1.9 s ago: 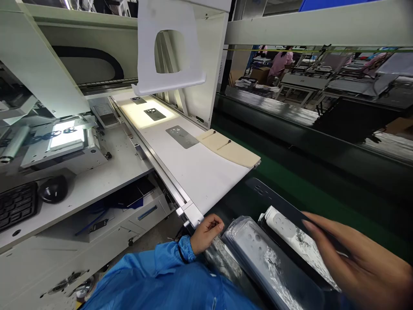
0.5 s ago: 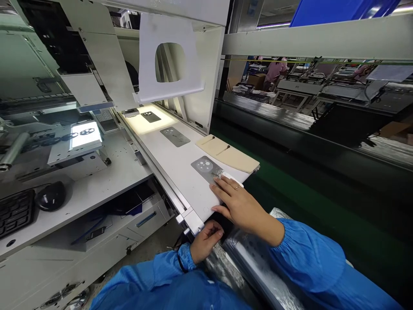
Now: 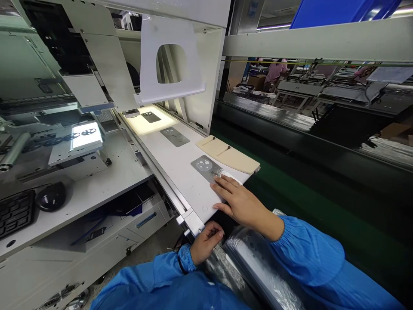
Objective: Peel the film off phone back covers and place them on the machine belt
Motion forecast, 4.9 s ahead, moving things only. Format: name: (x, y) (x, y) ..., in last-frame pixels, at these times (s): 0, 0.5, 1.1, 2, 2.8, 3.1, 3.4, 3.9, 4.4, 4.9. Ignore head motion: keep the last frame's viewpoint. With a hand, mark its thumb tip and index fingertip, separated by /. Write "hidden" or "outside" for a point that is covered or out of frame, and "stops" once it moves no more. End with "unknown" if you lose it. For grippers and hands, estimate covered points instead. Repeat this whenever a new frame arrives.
grey phone back cover: (261, 269) (261, 269) (261, 269) (261, 269) (261, 269) (273, 271) (276, 274) outside (248, 276) (231, 276)
clear plastic film: hidden hidden hidden hidden (261, 263) (265, 267) (268, 269) (262, 300) (243, 266) (233, 265)
left hand: (224, 231)/(222, 235) (224, 231)/(222, 235) (224, 231)/(221, 235) (226, 231)/(222, 236) (224, 233)/(221, 236) (223, 233)/(221, 236) (224, 233)/(221, 236) (237, 306)/(251, 284) (226, 268)/(227, 265) (227, 278)/(232, 261)
right hand: (213, 204)/(212, 185) (213, 200)/(212, 180) (214, 201)/(212, 181) (293, 294)/(288, 267) (273, 300)/(282, 261) (272, 306)/(284, 256) (276, 295)/(285, 262) outside/(276, 304) (270, 271)/(259, 274) (259, 270)/(245, 270)

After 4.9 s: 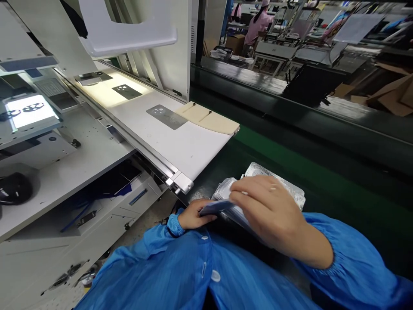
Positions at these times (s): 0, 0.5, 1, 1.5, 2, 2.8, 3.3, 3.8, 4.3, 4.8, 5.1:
grey phone back cover: (219, 207) (221, 200) (216, 205) (220, 200) (215, 201) (204, 195) (197, 193) (214, 208) (255, 228) (275, 184) (279, 183)
clear plastic film: (221, 205) (232, 187) (222, 192) (225, 180) (240, 178) outside outside outside hidden hidden hidden
left hand: (216, 218)/(219, 206) (215, 212)/(217, 211) (216, 213)/(220, 207) (216, 214)/(217, 211) (217, 214)/(215, 214) (206, 211)/(199, 207) (199, 210)/(193, 206) (210, 223)/(205, 217) (234, 233)/(237, 220) (217, 214)/(219, 207) (219, 214)/(220, 209)
right hand: (241, 198)/(230, 201) (262, 178)/(252, 176) (226, 196)/(226, 198) (240, 178)/(237, 183) (259, 172)/(249, 175) outside unknown

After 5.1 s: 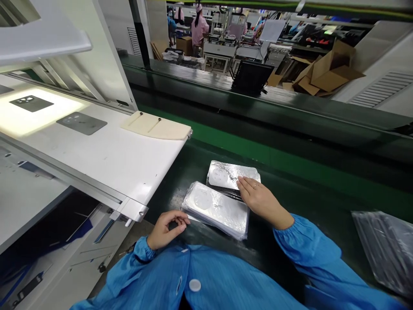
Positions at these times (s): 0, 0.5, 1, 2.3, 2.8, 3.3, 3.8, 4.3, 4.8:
grey phone back cover: (234, 176) (228, 176) (111, 138) (101, 136) (105, 134) stops
pair of grey phone back covers: (216, 209) (216, 209) (216, 209) (216, 209) (216, 209) (216, 209) (216, 209) (211, 203) (204, 222)
clear plastic film: hidden hidden hidden hidden hidden (206, 207) (206, 207) (204, 203) (194, 222)
left hand: (186, 225)/(188, 219) (185, 227)/(188, 221) (180, 229)/(187, 220) (180, 229)/(187, 220) (180, 227)/(186, 219) (182, 222)/(185, 216) (184, 222)/(185, 216) (183, 223)/(185, 217) (159, 228)/(173, 215)
right hand: (244, 189)/(236, 183) (246, 177)/(242, 172) (136, 149)/(129, 142) (113, 171)/(126, 144) (215, 174)/(211, 164) unknown

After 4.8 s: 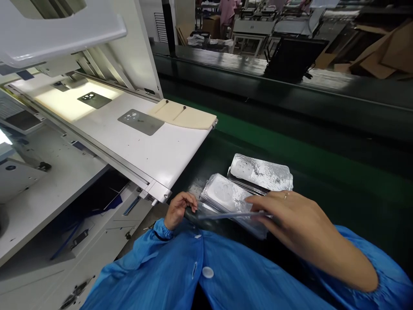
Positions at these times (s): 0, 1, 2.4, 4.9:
pair of grey phone back covers: (226, 216) (201, 209) (199, 196) (191, 189)
clear plastic film: (226, 215) (198, 209) (201, 189) outside
left hand: (180, 214)/(193, 204) (202, 215)/(207, 207) (203, 213)/(206, 207) (196, 212)/(191, 209)
right hand: (259, 206)/(245, 199) (216, 203)/(207, 207) (224, 186)/(212, 190) outside

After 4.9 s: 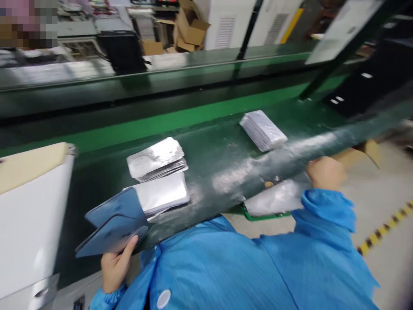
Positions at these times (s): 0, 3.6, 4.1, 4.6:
pair of grey phone back covers: (115, 224) hidden hidden (129, 228)
grey phone back cover: (155, 158) outside outside outside
right hand: (293, 141)/(295, 145) outside outside (102, 245)/(69, 227)

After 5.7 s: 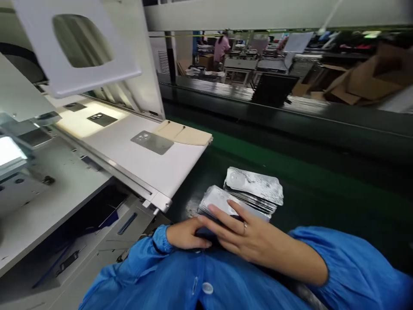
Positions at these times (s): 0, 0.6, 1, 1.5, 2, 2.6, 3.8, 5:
pair of grey phone back covers: (216, 229) (252, 185) (256, 187) (256, 189) (257, 188) (257, 188) (248, 185) (167, 147)
film-wrapped phone back cover: (232, 207) (232, 207) (232, 207) (232, 207) (232, 207) (231, 215) (189, 211) (205, 215)
left hand: (216, 250)/(220, 240) (229, 200)/(226, 194) (244, 199)/(243, 179) (237, 193)/(248, 175) (248, 204)/(247, 189) (230, 226)/(229, 223) (190, 219)/(196, 216) (193, 224)/(195, 228)
right hand: (225, 241)/(217, 236) (267, 205)/(267, 187) (272, 206)/(268, 190) (270, 209)/(265, 190) (255, 230)/(259, 212) (248, 238)/(254, 214) (257, 195)/(253, 188) (187, 160)/(175, 151)

